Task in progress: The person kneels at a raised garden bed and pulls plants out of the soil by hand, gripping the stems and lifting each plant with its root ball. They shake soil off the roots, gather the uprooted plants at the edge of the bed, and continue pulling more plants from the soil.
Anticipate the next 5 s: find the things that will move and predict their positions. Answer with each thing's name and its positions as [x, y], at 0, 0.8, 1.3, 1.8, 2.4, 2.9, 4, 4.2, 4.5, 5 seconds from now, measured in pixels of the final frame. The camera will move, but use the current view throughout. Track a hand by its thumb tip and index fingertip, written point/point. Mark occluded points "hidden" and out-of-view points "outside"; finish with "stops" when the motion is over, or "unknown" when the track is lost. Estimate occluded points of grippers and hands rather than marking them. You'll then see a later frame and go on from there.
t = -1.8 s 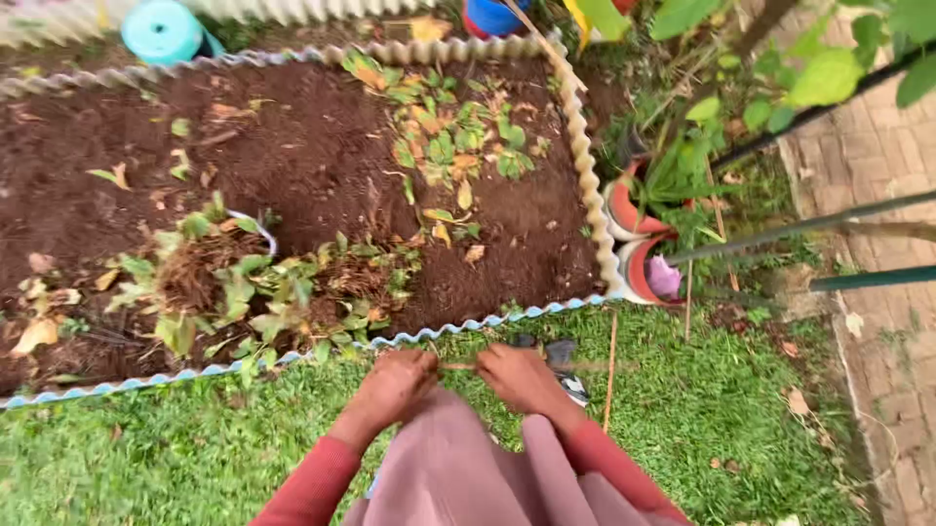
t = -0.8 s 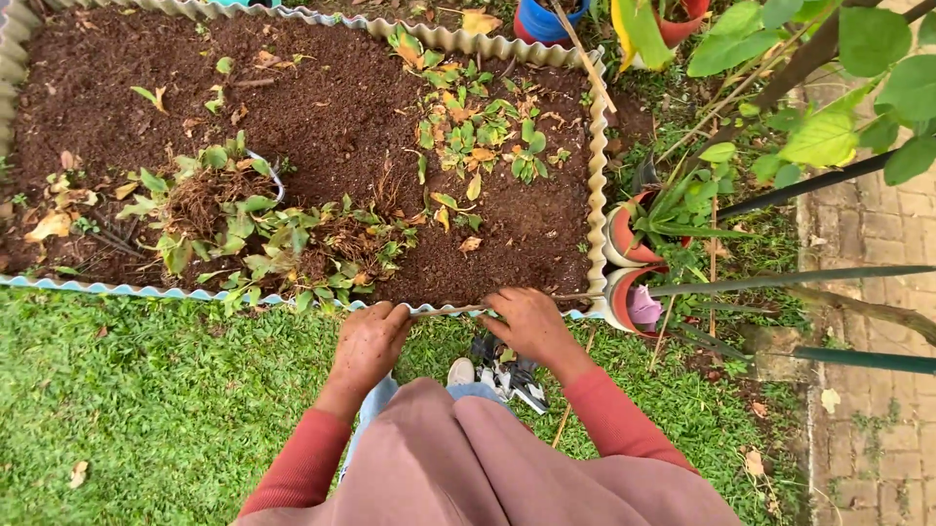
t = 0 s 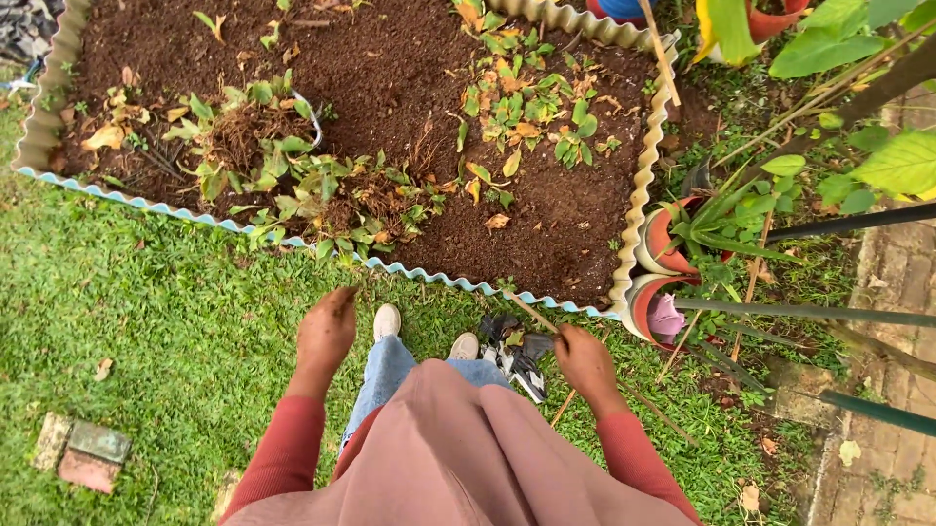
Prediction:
long thin wooden stick: [592, 365] [649, 384] [647, 337] [610, 254] [575, 176] hidden [562, 168] [555, 172] stops
bundle of thin brown roots: [421, 150] [421, 150] [421, 150] [421, 150] [421, 150] [421, 150] [421, 150] [421, 150] [421, 150] [404, 210]
left hand: [351, 301]/[354, 289] [312, 384]/[302, 375] [328, 348]/[319, 344] [285, 274]/[276, 267] [437, 163]/[421, 150] [459, 213]/[445, 209] [483, 214]/[469, 214] [484, 224]/[479, 226] [461, 214]/[448, 209] [418, 229]/[415, 218]
right hand: [554, 340]/[555, 335] [641, 372]/[645, 365] [641, 328]/[644, 329] [646, 294]/[651, 291] [566, 174]/[569, 171] [505, 162]/[505, 159] [522, 175]/[524, 175] [522, 179]/[521, 178] [515, 181]/[511, 178] [516, 188]/[513, 187]

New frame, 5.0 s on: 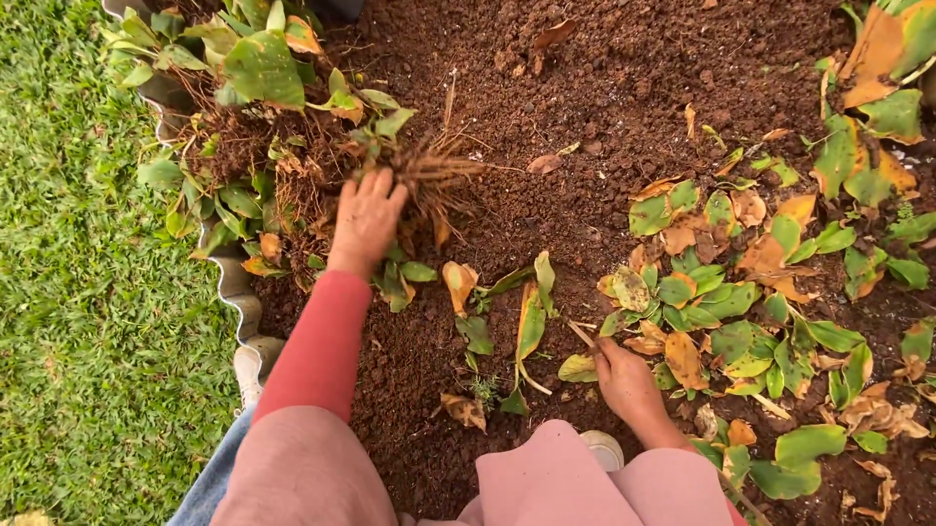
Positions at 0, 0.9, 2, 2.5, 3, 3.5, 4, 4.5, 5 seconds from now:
long thin wooden stick: [670, 424] outside outside outside outside outside outside outside outside
bundle of thin brown roots: [431, 164] [459, 188] stops
left hand: [377, 213]/[399, 191] [631, 385]/[663, 360] [707, 388]/[738, 385] [735, 405]/[781, 390] [730, 400]/[761, 389] [736, 399]/[749, 396] [726, 399]/[752, 387] [725, 395]/[742, 390] [718, 410]/[744, 361]
right hand: [597, 353]/[599, 342] [730, 482]/[730, 478] [731, 444]/[729, 441] [713, 459]/[699, 463] [712, 442]/[699, 445] [852, 505]/[838, 503] [812, 453]/[799, 451] [796, 471]/[791, 469] [764, 441]/[757, 442]

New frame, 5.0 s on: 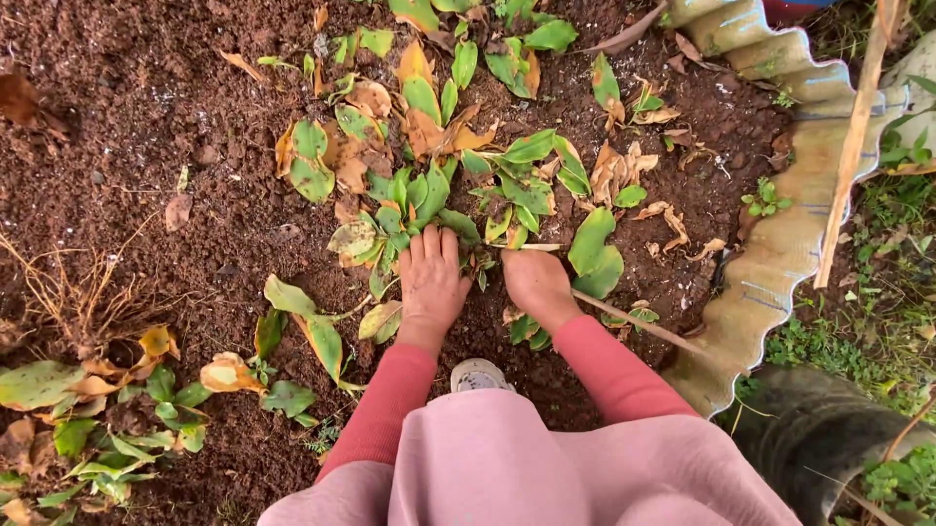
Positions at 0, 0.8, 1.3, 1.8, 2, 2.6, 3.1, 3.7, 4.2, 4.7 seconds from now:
long thin wooden stick: [603, 305] [600, 298] [598, 294] [655, 302] [640, 325] [600, 293] [627, 305] [583, 330] [521, 368] [644, 346]
small leafy plant with root ball: [475, 245] [475, 245] [475, 245] [475, 245] [475, 245] [475, 245] [475, 245] [460, 253] [461, 243] [432, 266]
left hand: [464, 283]/[444, 230] [462, 295]/[476, 264] [455, 286]/[457, 244] [443, 273]/[443, 258] [443, 272]/[442, 261] [453, 268]/[455, 249] [450, 269]/[452, 244] [439, 249]/[436, 240] [435, 221]/[431, 207] [439, 287]/[443, 272]
right hand: [519, 269]/[518, 273] [505, 249]/[506, 249] [522, 239]/[518, 250] [534, 262]/[528, 269] [530, 276]/[522, 278] [499, 265]/[506, 269] [511, 280]/[512, 284] [490, 289]/[497, 288] [461, 278]/[461, 279] [519, 304]/[515, 302]

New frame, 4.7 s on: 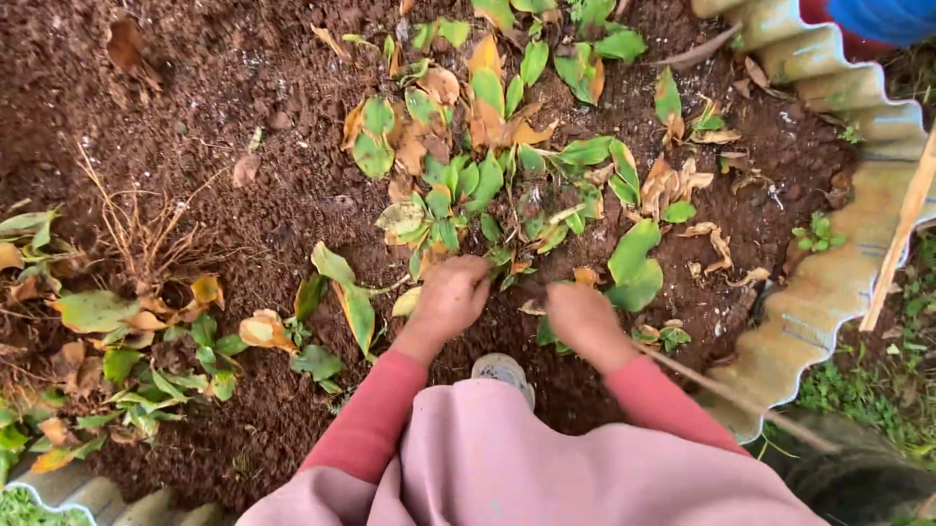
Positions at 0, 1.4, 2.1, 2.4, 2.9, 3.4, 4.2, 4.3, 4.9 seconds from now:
long thin wooden stick: [680, 371] [677, 292] [638, 340] [621, 340] [646, 333] [642, 340] [656, 367] [670, 353] hidden
small leafy plant with root ball: [505, 256] [506, 258] [499, 259] [504, 253] [509, 258] [515, 246] [501, 242] [465, 238] [233, 323]
left hand: [484, 281]/[490, 268] [482, 276]/[491, 252] [485, 285]/[485, 254] [486, 293]/[487, 256] [493, 288]/[492, 257] [485, 287]/[489, 257] [481, 282]/[487, 239] [452, 274]/[449, 241] [338, 290]/[329, 261]
right hand: [556, 311]/[552, 309] [556, 290]/[559, 294] [540, 284]/[541, 281] [536, 282]/[536, 285] [536, 288]/[539, 281] [534, 279]/[539, 282] [527, 289]/[529, 279] [521, 282]/[519, 265] [384, 283]/[388, 254]

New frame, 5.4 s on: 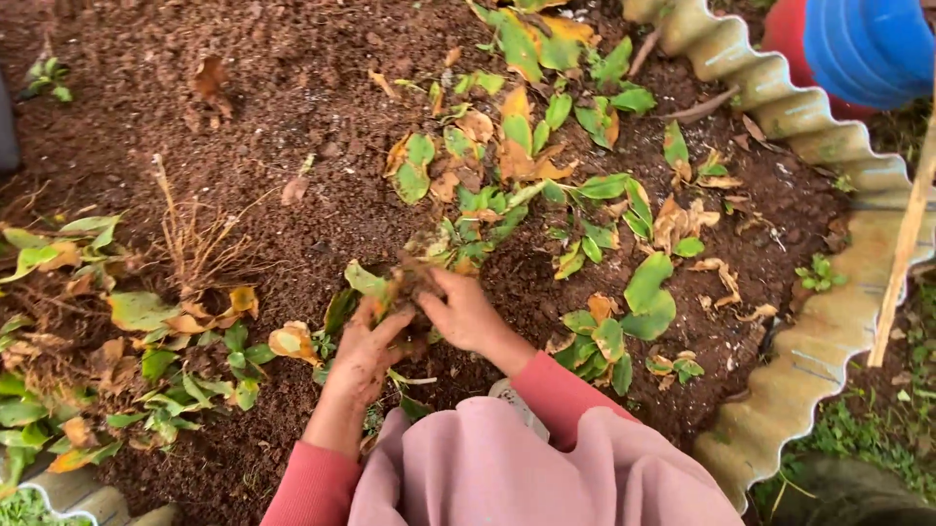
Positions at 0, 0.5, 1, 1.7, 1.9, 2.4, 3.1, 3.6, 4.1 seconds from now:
long thin wooden stick: hidden [713, 358] [656, 328] [635, 338] [648, 361] [635, 366] [618, 373] [591, 352] hidden
left hand: [408, 311]/[403, 287] [248, 290]/[206, 267] [505, 271]/[521, 222] [479, 248]/[499, 208] [479, 255]/[494, 208] [462, 243]/[485, 219] [465, 247]/[481, 218] [471, 258]/[478, 220] [469, 250]/[480, 226]
right hand: [418, 294]/[410, 270] [604, 258]/[631, 237] [560, 261]/[553, 253] [535, 273]/[533, 271] [526, 314]/[520, 313] [495, 282]/[498, 285] [504, 284]/[506, 290] [532, 291]/[530, 298] [517, 272]/[519, 278]

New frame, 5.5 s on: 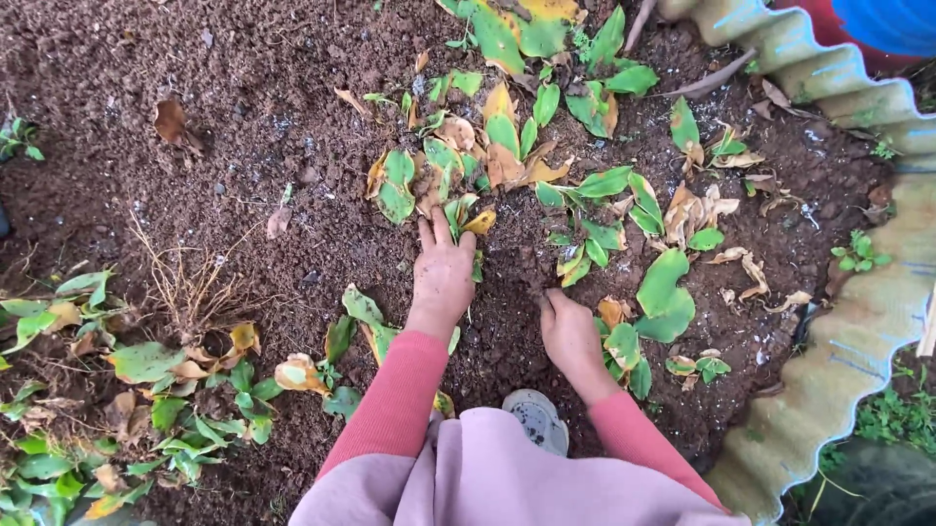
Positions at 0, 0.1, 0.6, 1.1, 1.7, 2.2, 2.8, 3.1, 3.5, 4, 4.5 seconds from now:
left hand: [459, 271]/[464, 244] [458, 269]/[458, 246] [462, 265]/[462, 249] [460, 267]/[465, 248] [404, 297]/[394, 283] [433, 308]/[418, 286] [357, 367]/[342, 338] [394, 376]/[374, 353] [406, 398]/[395, 379] [408, 392]/[397, 376] [385, 341]/[380, 325]
right hand: [544, 303]/[548, 296] [542, 311]/[544, 311] [520, 289]/[524, 292] [506, 312]/[504, 314] [498, 315]/[495, 311] [479, 305]/[483, 305] [457, 320]/[467, 319] [452, 317]/[459, 313] [437, 309]/[448, 306] [431, 302]/[430, 290] [467, 334]/[464, 326]

